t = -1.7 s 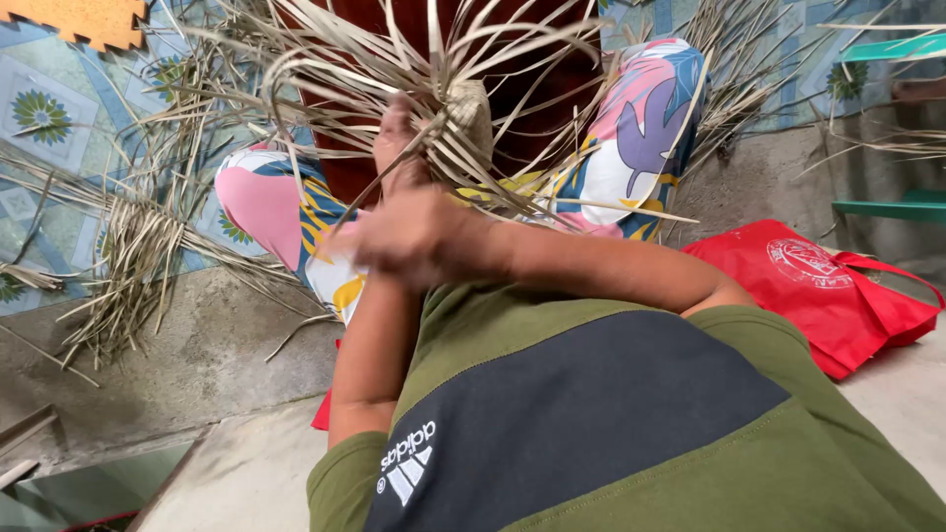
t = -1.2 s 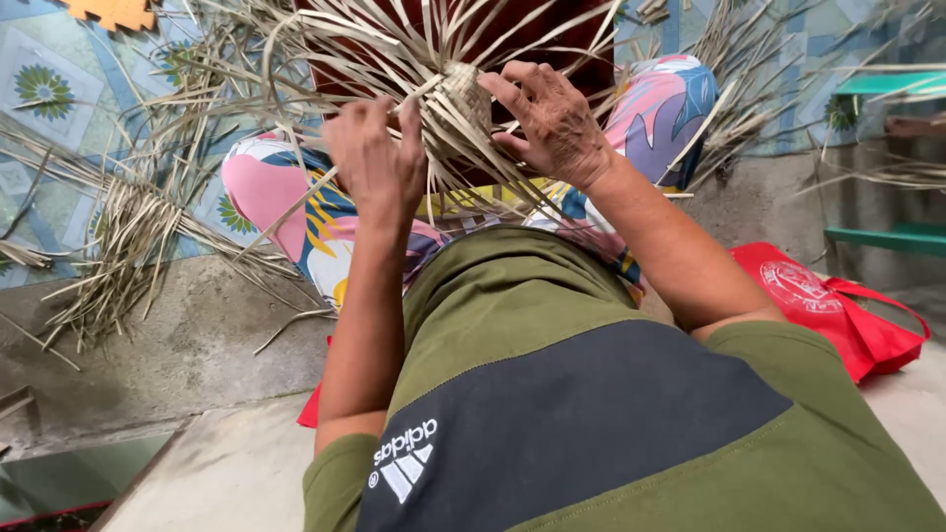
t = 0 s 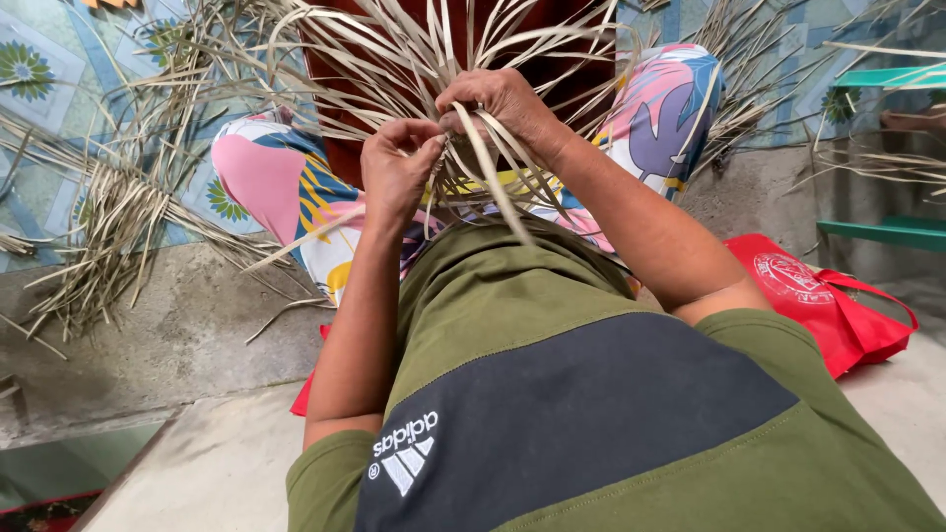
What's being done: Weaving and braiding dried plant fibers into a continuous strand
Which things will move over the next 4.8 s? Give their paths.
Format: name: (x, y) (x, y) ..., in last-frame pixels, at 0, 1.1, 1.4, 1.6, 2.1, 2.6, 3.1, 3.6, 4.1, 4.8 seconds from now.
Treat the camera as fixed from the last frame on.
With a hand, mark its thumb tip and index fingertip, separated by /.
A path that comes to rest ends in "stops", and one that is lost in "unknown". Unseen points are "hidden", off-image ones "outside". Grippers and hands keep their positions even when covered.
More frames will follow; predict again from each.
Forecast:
partly woven palm-fiber piece with loose strands: (461, 130) (475, 131) (476, 139) (477, 138) (482, 140) (484, 137) (480, 130) (495, 142) (467, 114) (476, 116)
left hand: (441, 138)/(440, 137) (453, 135)/(449, 132) (481, 147)/(479, 132) (455, 133)/(462, 160) (460, 135)/(460, 149) (460, 130)/(455, 139) (454, 134)/(461, 146) (480, 142)/(485, 145) (447, 125)/(450, 118) (414, 63)/(411, 62)
right hand: (438, 126)/(440, 121) (453, 117)/(448, 115) (435, 130)/(442, 122) (457, 123)/(457, 119) (446, 116)/(429, 95) (452, 95)/(459, 102) (480, 147)/(480, 150) (469, 12)/(435, 44) (481, 134)/(484, 128) (484, 190)/(484, 195)

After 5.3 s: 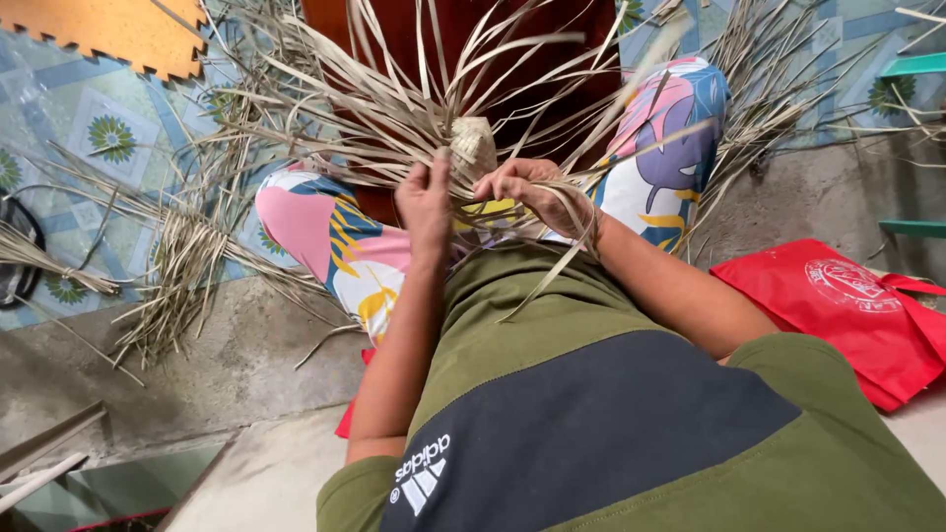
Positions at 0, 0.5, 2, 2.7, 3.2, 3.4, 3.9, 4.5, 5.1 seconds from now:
partly woven palm-fiber piece with loose strands: (467, 148) (486, 141) (485, 159) (463, 160) (456, 165) (454, 164) (454, 170) (464, 173) (464, 173)
left hand: (443, 151)/(439, 183) (481, 157)/(479, 151) (467, 164)/(464, 194) (421, 154)/(418, 179) (443, 180)/(445, 186) (441, 185)/(448, 184) (431, 191)/(449, 176) (450, 181)/(459, 178) (450, 173)/(448, 178)
right hand: (496, 183)/(488, 198) (848, 118)/(881, 100) (373, 279)/(384, 279) (503, 184)/(485, 121) (458, 171)/(441, 178) (443, 159)/(435, 170) (431, 173)/(438, 167) (458, 188)/(451, 194) (438, 157)/(449, 157)

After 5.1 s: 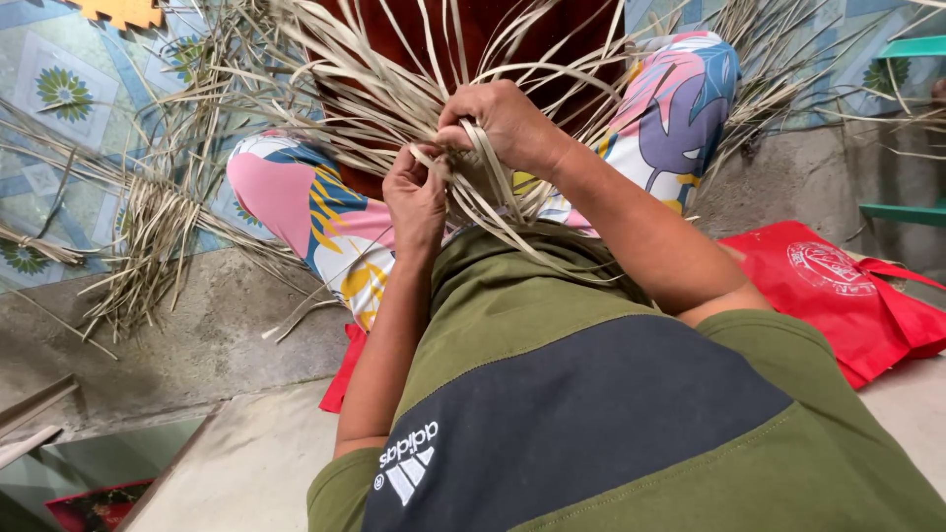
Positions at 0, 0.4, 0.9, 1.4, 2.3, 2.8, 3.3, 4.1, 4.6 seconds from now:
partly woven palm-fiber piece with loose strands: (461, 155) (469, 158) (464, 159) (467, 158) (466, 162) (476, 159) (479, 158) (481, 155) (495, 155)
left hand: (445, 155)/(443, 160) (471, 164)/(475, 160) (440, 157)/(454, 175) (452, 161)/(461, 165) (444, 157)/(447, 181) (474, 160)/(477, 162) (465, 160)/(469, 157) (471, 150)/(473, 156) (474, 143)/(468, 146)
right hand: (433, 138)/(445, 137) (448, 142)/(439, 137) (458, 174)/(453, 165) (417, 146)/(410, 140) (448, 158)/(446, 143) (469, 171)/(449, 161) unknown

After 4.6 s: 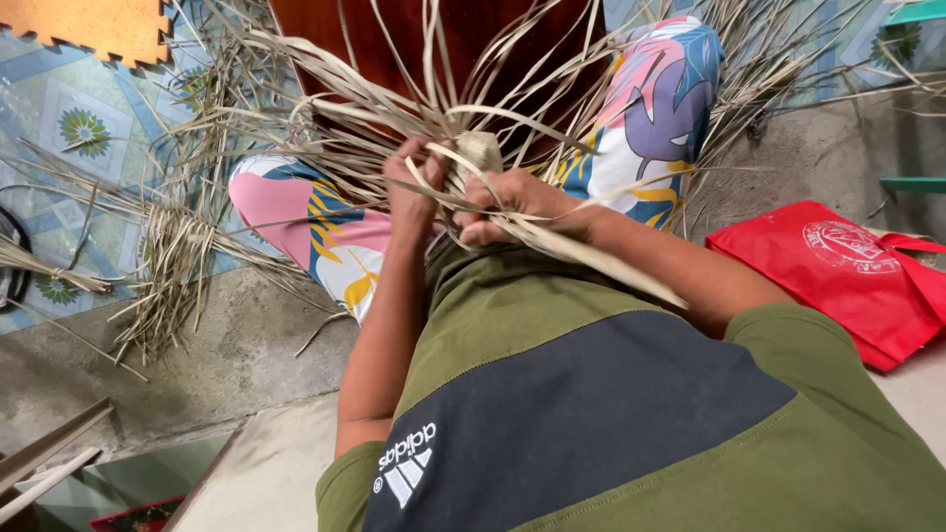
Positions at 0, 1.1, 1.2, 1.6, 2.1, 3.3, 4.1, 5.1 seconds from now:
partly woven palm-fiber piece with loose strands: (470, 154) (459, 132) (453, 135) (470, 100) (473, 100) (451, 105) (450, 133) (468, 123)
left hand: (451, 144)/(446, 147) (409, 148)/(431, 142) (423, 152)/(444, 152) (453, 103)/(448, 116) (443, 157)/(453, 121) (428, 101)/(433, 111) (467, 162)/(464, 174) (483, 128)/(484, 151)
right hand: (462, 237)/(471, 233) (494, 152)/(522, 77) (433, 198)/(459, 96) (458, 191)/(507, 90) (523, 157)/(521, 94) (530, 176)/(526, 171) (482, 139)/(475, 136) (495, 135)/(496, 124)

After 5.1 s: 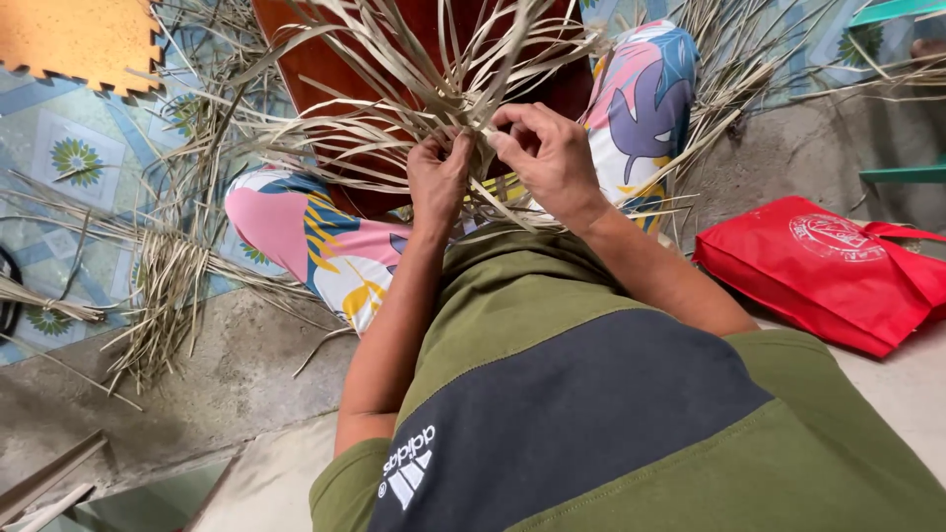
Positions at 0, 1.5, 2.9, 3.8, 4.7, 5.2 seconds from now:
partly woven palm-fiber piece with loose strands: (466, 124) (474, 135) (502, 127) (509, 122) (503, 111) (518, 113)
left hand: (480, 129)/(482, 152) (478, 128)/(478, 141) (484, 148)/(474, 153) (526, 132)/(506, 131) (471, 144)/(471, 144) (492, 139)/(490, 138)
right hand: (492, 133)/(493, 123) (356, 276)/(363, 279) (452, 190)/(447, 195) (437, 205)/(437, 211) (473, 223)/(446, 195) (485, 206)/(469, 168)

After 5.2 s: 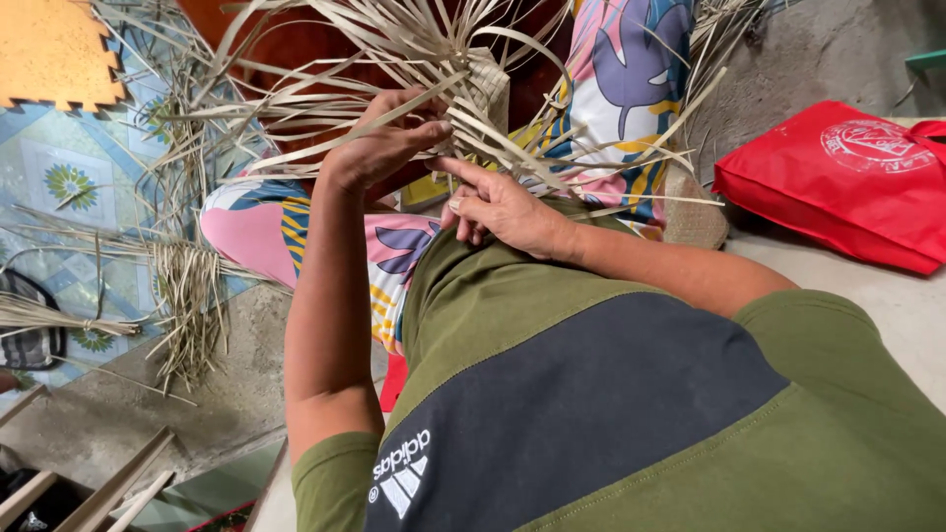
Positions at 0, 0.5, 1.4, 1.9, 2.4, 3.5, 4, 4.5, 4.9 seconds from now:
partly woven palm-fiber piece with loose strands: (475, 89) (460, 83) (475, 84) (476, 81) (460, 77) (467, 67) (474, 63) (477, 67) (446, 75)
left hand: (449, 124)/(447, 123) (428, 138)/(431, 135) (504, 84)/(461, 95) (497, 74)/(457, 84) (434, 148)/(430, 126) (471, 84)/(450, 102) (487, 71)/(445, 74) (493, 68)/(452, 80) (411, 116)/(416, 103)
right hand: (452, 202)/(432, 159) (442, 179)/(425, 149) (425, 189)/(425, 184) (422, 195)/(420, 192) (445, 192)/(426, 165) (421, 161)/(426, 162) (424, 171)/(431, 171) (422, 189)/(424, 193) (435, 179)/(455, 97)

